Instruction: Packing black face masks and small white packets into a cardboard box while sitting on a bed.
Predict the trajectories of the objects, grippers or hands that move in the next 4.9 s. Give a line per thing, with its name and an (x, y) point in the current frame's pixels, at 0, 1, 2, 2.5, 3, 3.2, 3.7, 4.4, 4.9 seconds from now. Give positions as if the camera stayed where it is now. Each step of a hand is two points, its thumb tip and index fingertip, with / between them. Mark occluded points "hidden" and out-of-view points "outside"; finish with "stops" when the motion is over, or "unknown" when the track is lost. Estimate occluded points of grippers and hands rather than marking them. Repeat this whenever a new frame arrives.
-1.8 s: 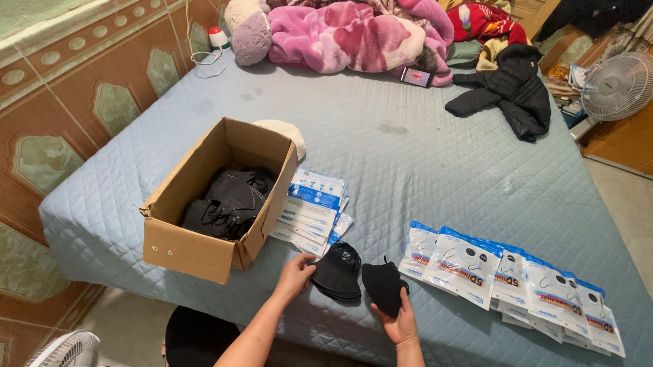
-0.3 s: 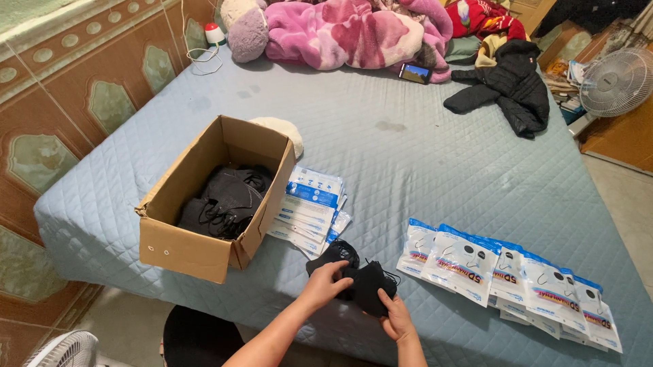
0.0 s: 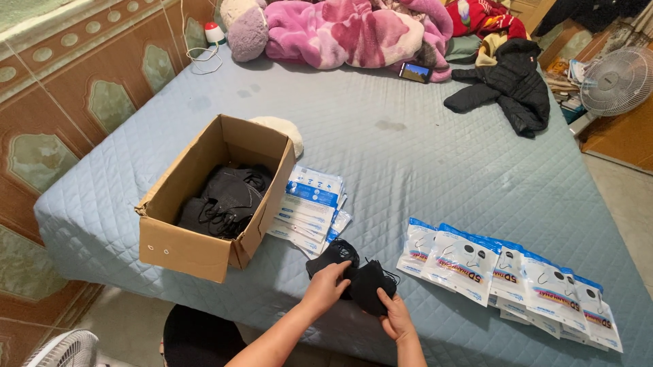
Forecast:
left hand: (347, 282)/(351, 262) (334, 268)/(337, 270) (315, 265)/(315, 263) (322, 280)/(318, 257) (325, 296)/(323, 261) (327, 294)/(322, 260) (327, 293)/(321, 258) (344, 290)/(344, 273) (326, 263)/(331, 257)
right hand: (378, 289)/(376, 282) (378, 288)/(372, 284) (375, 290)/(370, 286) (372, 290)/(367, 285) (371, 291)/(366, 284) (371, 291)/(366, 286) (376, 290)/(372, 283) (371, 293)/(369, 283) (393, 285)/(382, 277)

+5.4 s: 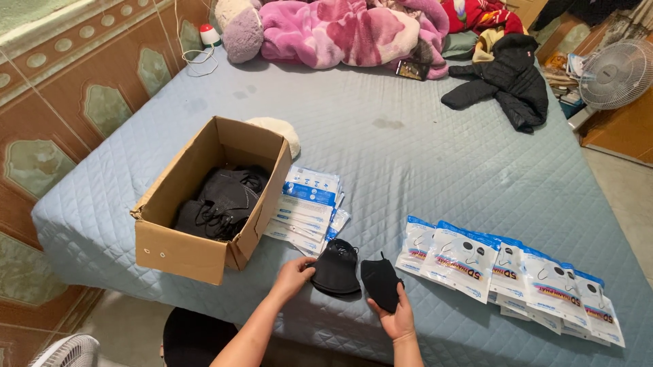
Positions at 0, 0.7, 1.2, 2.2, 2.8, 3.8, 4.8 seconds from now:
bunch of black face masks: (381, 283) (379, 284) (376, 286) (368, 287) (380, 287) (369, 288) (366, 289)
left hand: (313, 269)/(317, 262) (315, 272)/(318, 265) (315, 270)/(315, 262) (346, 277)/(347, 271) (325, 261)/(325, 261) (316, 270)/(316, 268) (316, 272)/(316, 270)
right hand: (399, 283)/(385, 275) (390, 283)/(378, 279) (391, 284)/(381, 276) (375, 289)/(372, 280) (387, 284)/(377, 276) (378, 285)/(369, 280) (375, 287)/(365, 283)

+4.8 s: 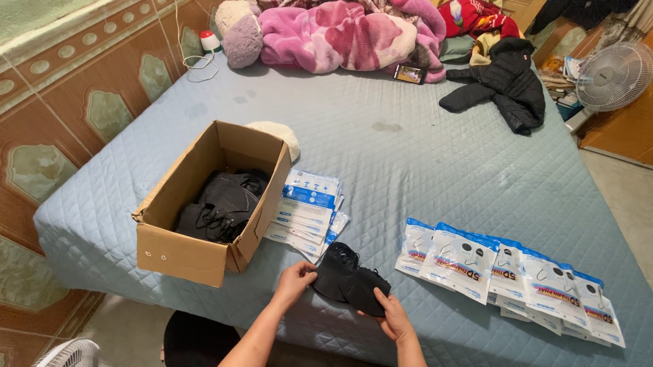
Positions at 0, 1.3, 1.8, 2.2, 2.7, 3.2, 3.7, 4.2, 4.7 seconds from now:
bunch of black face masks: (366, 291) (366, 290) (367, 290) (383, 282) (378, 284) (376, 285) (375, 285) (372, 287) (367, 288)
left hand: (316, 273)/(316, 272) (345, 282)/(344, 269) (337, 277)/(337, 278) (322, 257)/(320, 254) (315, 268)/(316, 262) (314, 271)/(316, 270) (315, 272)/(317, 271) (312, 265)/(316, 262) (345, 281)/(345, 264)
right hand: (374, 289)/(365, 285) (377, 289)/(370, 281) (382, 283)/(367, 284) (403, 284)/(389, 274) (396, 283)/(382, 277) (393, 284)/(380, 275) (388, 284)/(377, 278) (383, 287)/(374, 282) (372, 291)/(368, 282)

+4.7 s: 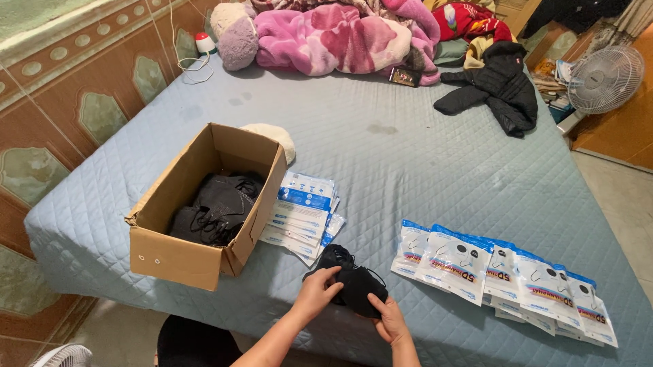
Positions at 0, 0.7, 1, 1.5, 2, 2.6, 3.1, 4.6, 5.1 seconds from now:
bunch of black face masks: (362, 291) (376, 287) (377, 284) (372, 286) (369, 286) (367, 287) (363, 288) (375, 288) (372, 287)
left hand: (341, 284)/(341, 267) (321, 258)/(320, 259) (310, 270)/(310, 269) (311, 273)/(313, 273) (312, 274)/(312, 273) (312, 274)/(313, 273) (322, 271)/(324, 266) (310, 272)/(315, 270) (311, 273)/(315, 273)
right hand: (368, 294)/(364, 284) (387, 286)/(377, 280) (390, 286)/(380, 279) (387, 287)/(377, 279) (383, 287)/(374, 282) (380, 288)/(372, 285) (372, 292)/(368, 285) (389, 289)/(379, 281) (382, 288)/(375, 282)

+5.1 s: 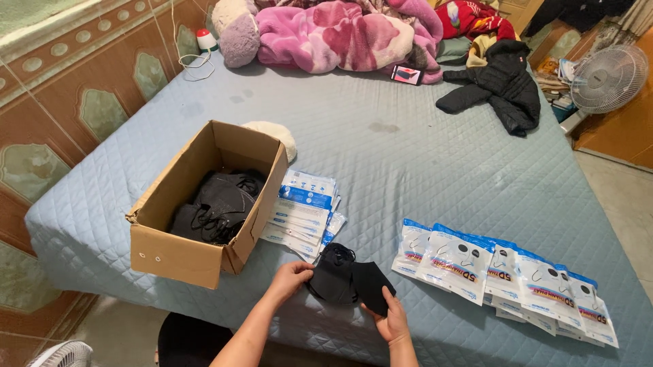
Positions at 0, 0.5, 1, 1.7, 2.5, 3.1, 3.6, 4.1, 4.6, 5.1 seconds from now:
left hand: (311, 272)/(316, 271) (312, 271)/(315, 270) (311, 268)/(314, 260) (343, 280)/(344, 266) (323, 257)/(323, 257) (309, 269)/(314, 271) (309, 269)/(313, 266) (343, 278)/(345, 267) (343, 284)/(345, 273) (324, 255)/(324, 250)
right hand: (383, 287)/(375, 281) (380, 287)/(373, 282) (375, 288)/(370, 282) (369, 292)/(367, 284) (377, 287)/(373, 279) (391, 285)/(378, 277) (383, 286)/(375, 280) (371, 292)/(369, 282) (367, 293)/(364, 286) (389, 285)/(378, 277)

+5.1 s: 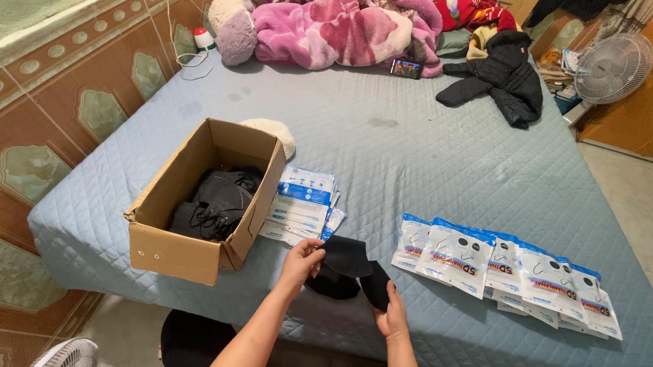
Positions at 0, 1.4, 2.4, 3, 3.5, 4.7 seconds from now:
stack of black face masks: (333, 283) (338, 273) (337, 286) (327, 307) (304, 310) (295, 278)
left hand: (324, 251)/(324, 245) (328, 280)/(316, 270) (331, 276)/(325, 282) (333, 311)/(336, 281) (311, 314)/(320, 296) (302, 277)/(303, 265)
right hand: (390, 280)/(379, 272) (347, 287)/(359, 275) (346, 289)/(346, 280) (331, 297)/(334, 300) (315, 299)/(318, 298) (306, 234)/(309, 233)

